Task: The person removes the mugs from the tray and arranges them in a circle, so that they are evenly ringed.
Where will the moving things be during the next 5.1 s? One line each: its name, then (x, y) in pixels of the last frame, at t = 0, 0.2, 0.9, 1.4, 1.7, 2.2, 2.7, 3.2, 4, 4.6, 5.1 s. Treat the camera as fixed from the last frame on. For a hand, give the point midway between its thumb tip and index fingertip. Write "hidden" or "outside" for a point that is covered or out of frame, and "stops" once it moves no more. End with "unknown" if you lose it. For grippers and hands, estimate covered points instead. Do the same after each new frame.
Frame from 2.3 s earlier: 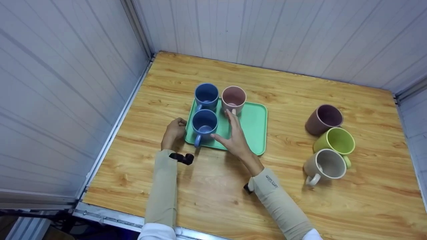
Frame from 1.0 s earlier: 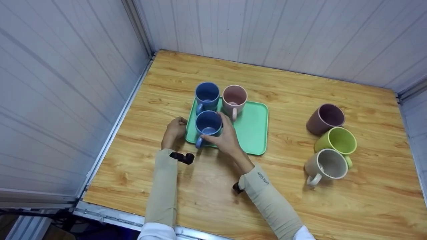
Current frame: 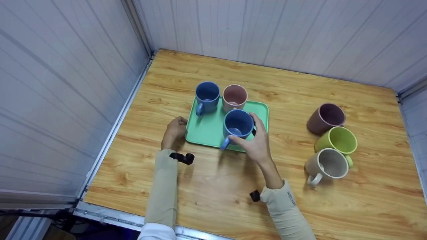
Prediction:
blue mug: (238, 126) (243, 127) (270, 132) (279, 136) (284, 139) (288, 145) (292, 148) (293, 151) (299, 152) stops
right hand: (238, 122) (244, 123) (271, 128) (280, 133) (285, 136) (290, 143) (293, 146) (295, 149) (301, 149) (301, 148) (288, 127)

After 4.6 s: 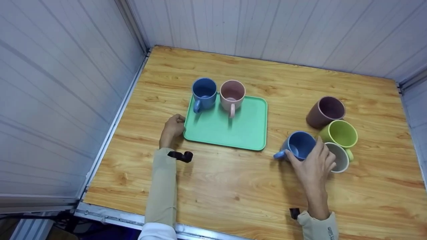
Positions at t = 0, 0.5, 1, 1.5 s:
right hand: (301, 143) (287, 123) (263, 100) (242, 94)

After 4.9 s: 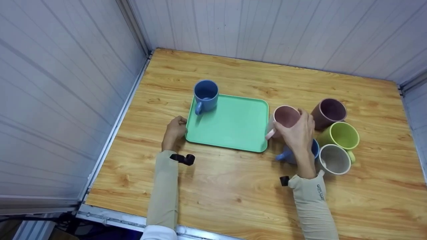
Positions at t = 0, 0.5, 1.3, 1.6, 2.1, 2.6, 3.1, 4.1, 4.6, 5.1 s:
right hand: (286, 114) (290, 116) (290, 117) (292, 116) (291, 116) (287, 117) (286, 114) (231, 89) (217, 92) (212, 90)

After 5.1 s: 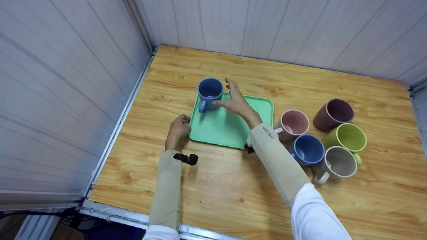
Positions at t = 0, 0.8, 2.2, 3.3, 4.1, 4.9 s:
blue mug: (211, 93) (209, 93) (262, 87) (295, 97) (300, 101) (302, 101)
right hand: (217, 88) (206, 85) (262, 73) (298, 82) (301, 87) (310, 90)

